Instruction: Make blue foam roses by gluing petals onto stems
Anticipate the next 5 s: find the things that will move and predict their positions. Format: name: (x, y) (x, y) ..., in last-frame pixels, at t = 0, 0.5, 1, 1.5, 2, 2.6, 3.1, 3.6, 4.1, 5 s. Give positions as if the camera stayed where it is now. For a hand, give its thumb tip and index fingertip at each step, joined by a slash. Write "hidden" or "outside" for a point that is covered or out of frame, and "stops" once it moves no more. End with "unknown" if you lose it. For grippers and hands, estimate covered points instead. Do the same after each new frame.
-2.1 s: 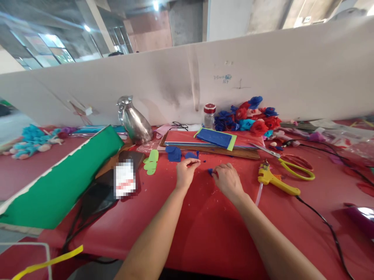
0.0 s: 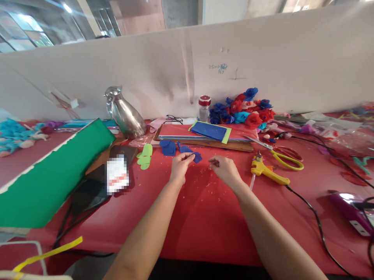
thin stem with blue foam bud: (179, 149) (181, 149) (193, 149) (194, 149) (185, 149) (180, 150) (189, 153) (169, 147) (166, 148) (176, 146)
blue foam petal: (198, 157) (198, 158) (210, 154) (208, 153) (198, 161) (197, 158) (202, 161) (208, 165) stops
left hand: (196, 155)/(194, 155) (196, 156)/(195, 155) (200, 156)/(199, 154) (202, 156)/(202, 157) (198, 156)/(197, 157) (195, 155)/(195, 154) (200, 158)/(200, 158) (182, 154)/(181, 149) (182, 154)/(179, 151) (191, 155)/(190, 155)
right hand: (212, 166)/(208, 164) (214, 161)/(210, 159) (210, 155)/(209, 156) (210, 154)/(209, 155) (208, 159)/(207, 160) (209, 158)/(208, 157) (203, 162)/(202, 159) (214, 160)/(214, 154) (197, 159)/(195, 157) (208, 158)/(206, 155)

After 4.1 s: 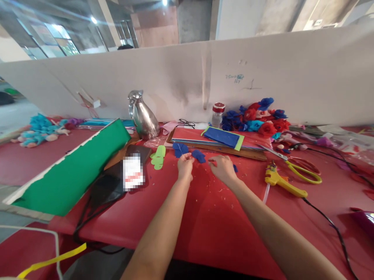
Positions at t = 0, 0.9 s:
thin stem with blue foam bud: (180, 150) (191, 149)
left hand: (195, 157)/(192, 154) (205, 159)/(204, 159)
right hand: (210, 163)/(207, 162) (221, 164)/(219, 160)

